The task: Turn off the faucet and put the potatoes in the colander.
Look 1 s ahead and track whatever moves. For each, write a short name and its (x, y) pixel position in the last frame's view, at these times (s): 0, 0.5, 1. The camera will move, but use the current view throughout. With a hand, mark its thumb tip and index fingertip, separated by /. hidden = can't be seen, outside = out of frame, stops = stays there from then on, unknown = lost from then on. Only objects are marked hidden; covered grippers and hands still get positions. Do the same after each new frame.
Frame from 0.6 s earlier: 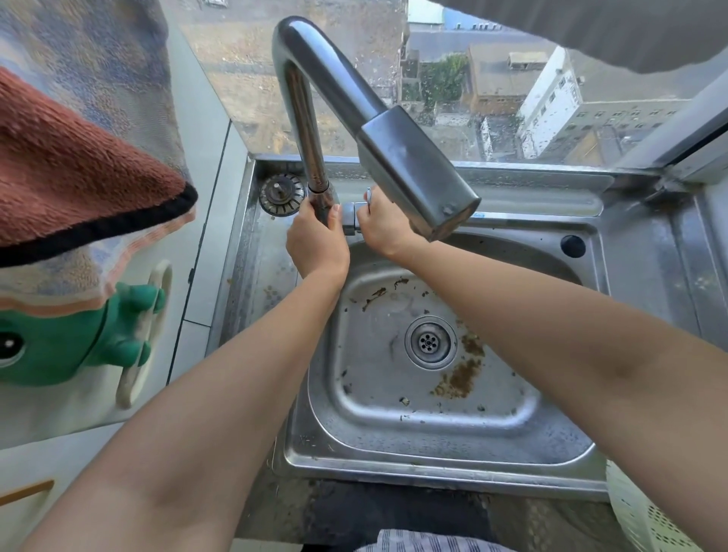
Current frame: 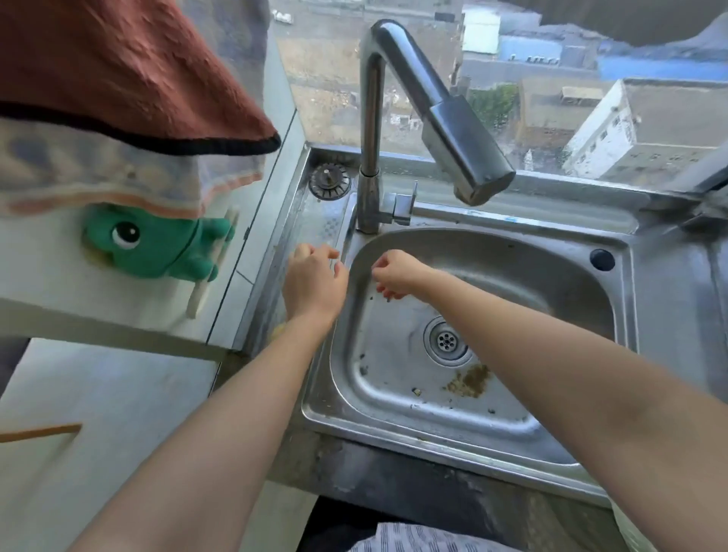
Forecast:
yellow potato: (278, 331) (294, 344) (342, 308)
yellow potato: hidden (302, 315) (377, 285)
left hand: (336, 262)/(332, 253) (307, 356)/(284, 318) (365, 315)/(336, 284)
right hand: (379, 275)/(376, 279) (309, 322)/(291, 295) (356, 295)/(381, 273)

